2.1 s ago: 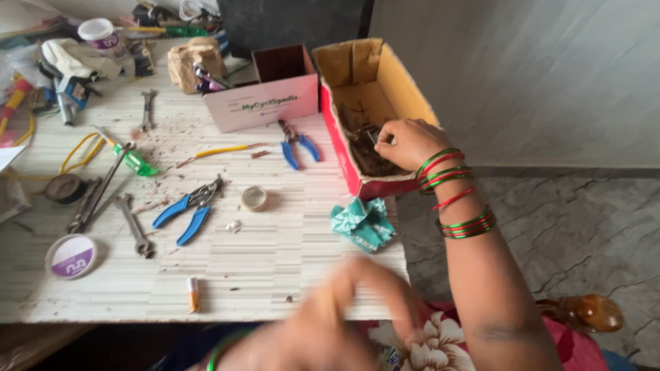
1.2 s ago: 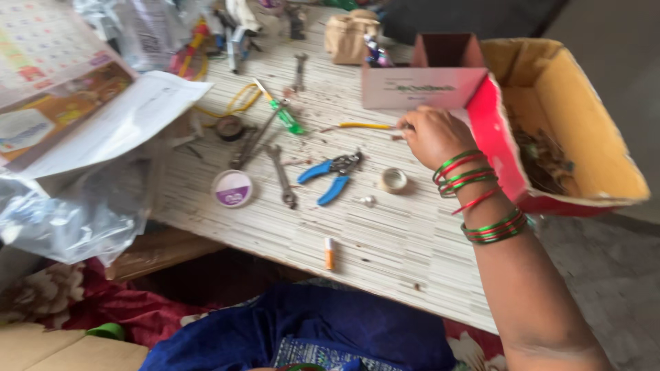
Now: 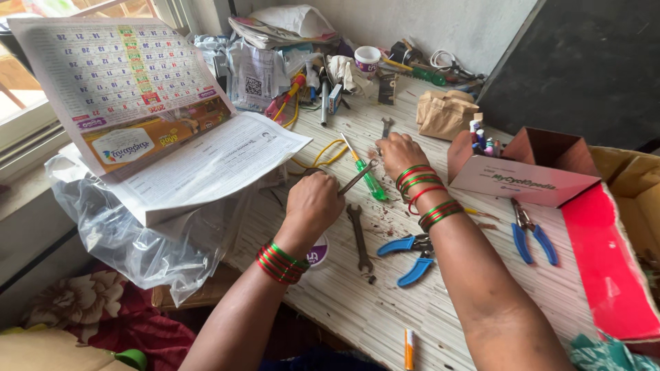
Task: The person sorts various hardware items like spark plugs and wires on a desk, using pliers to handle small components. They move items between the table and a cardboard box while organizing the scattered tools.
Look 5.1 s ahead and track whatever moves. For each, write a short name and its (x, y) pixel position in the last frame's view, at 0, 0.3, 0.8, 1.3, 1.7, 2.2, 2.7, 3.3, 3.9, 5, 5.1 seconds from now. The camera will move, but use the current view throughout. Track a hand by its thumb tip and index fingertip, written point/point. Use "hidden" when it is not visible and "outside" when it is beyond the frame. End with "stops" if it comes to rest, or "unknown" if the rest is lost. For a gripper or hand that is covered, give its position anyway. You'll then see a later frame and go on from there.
small steel spanner: (385, 132) (385, 129) (386, 146) (412, 144) (410, 192) (367, 234) (347, 243) (390, 246) outside hidden hidden
dark open-ended spanner: (359, 238) (359, 238) (359, 238) (359, 238) (359, 238) (359, 238) (354, 231) (391, 248) outside hidden hidden
long steel ring spanner: (349, 185) (302, 115) (314, 154) (325, 189) (317, 191) (309, 165) (308, 233) (379, 237) outside hidden hidden
short dark metal spanner: (323, 202) (323, 202) (323, 202) (319, 194) (318, 189) (315, 183) (313, 227) (383, 239) outside hidden hidden
left hand: (340, 195)/(329, 195) (310, 139)/(307, 143) (324, 183)/(322, 181) (302, 195)/(305, 197) (300, 200)/(301, 201) (311, 190)/(310, 179) (316, 226)/(315, 209) (370, 216)/(392, 215) outside (510, 197)/(518, 183) (478, 204)/(483, 192)
right hand: (386, 151)/(378, 145) (380, 147)/(384, 142) (398, 159)/(395, 152) (415, 162)/(415, 160) (399, 199)/(410, 203) (352, 253)/(381, 241) (369, 243)/(367, 231) (399, 239)/(386, 214) outside (597, 236)/(582, 219) (558, 232)/(543, 216)

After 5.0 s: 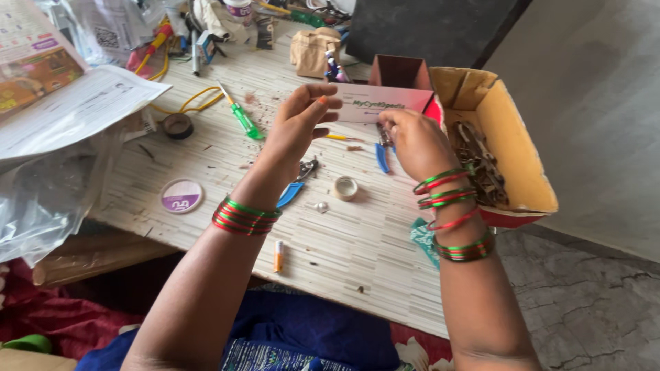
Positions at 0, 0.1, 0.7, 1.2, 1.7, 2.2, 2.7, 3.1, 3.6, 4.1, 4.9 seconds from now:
short yellow wire piece: (336, 137) (336, 137) (336, 137) (316, 135) (329, 131) (344, 124) (454, 124) (466, 150) hidden hidden hidden
left hand: (323, 103)/(333, 92) (307, 115)/(315, 106) (274, 122)/(281, 116) (286, 136)/(287, 136) (300, 124)/(299, 123) (305, 110)/(311, 105) (384, 109)/(381, 75) (432, 174)/(447, 150) (382, 167)/(393, 151) (227, 143)/(234, 129) (173, 105)/(178, 107)
right hand: (391, 128)/(384, 117) (376, 133)/(367, 123) (360, 147)/(340, 143) (359, 145)/(346, 134) (352, 143)/(352, 137) (370, 135)/(371, 131) (485, 143)/(476, 146) (488, 163)/(487, 160) (431, 143)/(424, 130) (282, 156)/(275, 146) (263, 144)/(251, 129)

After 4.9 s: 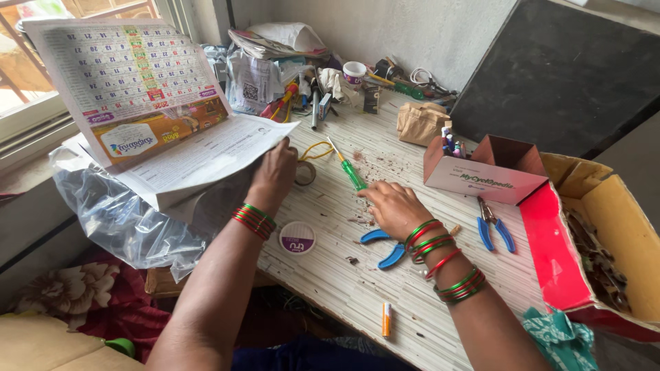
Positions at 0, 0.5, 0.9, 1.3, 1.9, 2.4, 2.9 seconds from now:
black electrical tape roll: (303, 172) (337, 181) (415, 258) (450, 269) (458, 257) (453, 239) (445, 237)
long looped yellow cable: (310, 153) (352, 150) (422, 217) (438, 233) (439, 234) (438, 215) (435, 213)
left hand: (288, 160)/(290, 160) (322, 161)/(326, 154) (400, 247)/(410, 233) (427, 269)/(419, 253) (426, 263)/(426, 251) (440, 242)/(435, 227) (430, 234)/(436, 222)
right hand: (372, 211)/(361, 193) (390, 216)/(398, 172) (410, 234)/(424, 185) (439, 254)/(435, 209) (455, 248)/(460, 216) (454, 233)/(464, 206) (448, 231)/(440, 219)

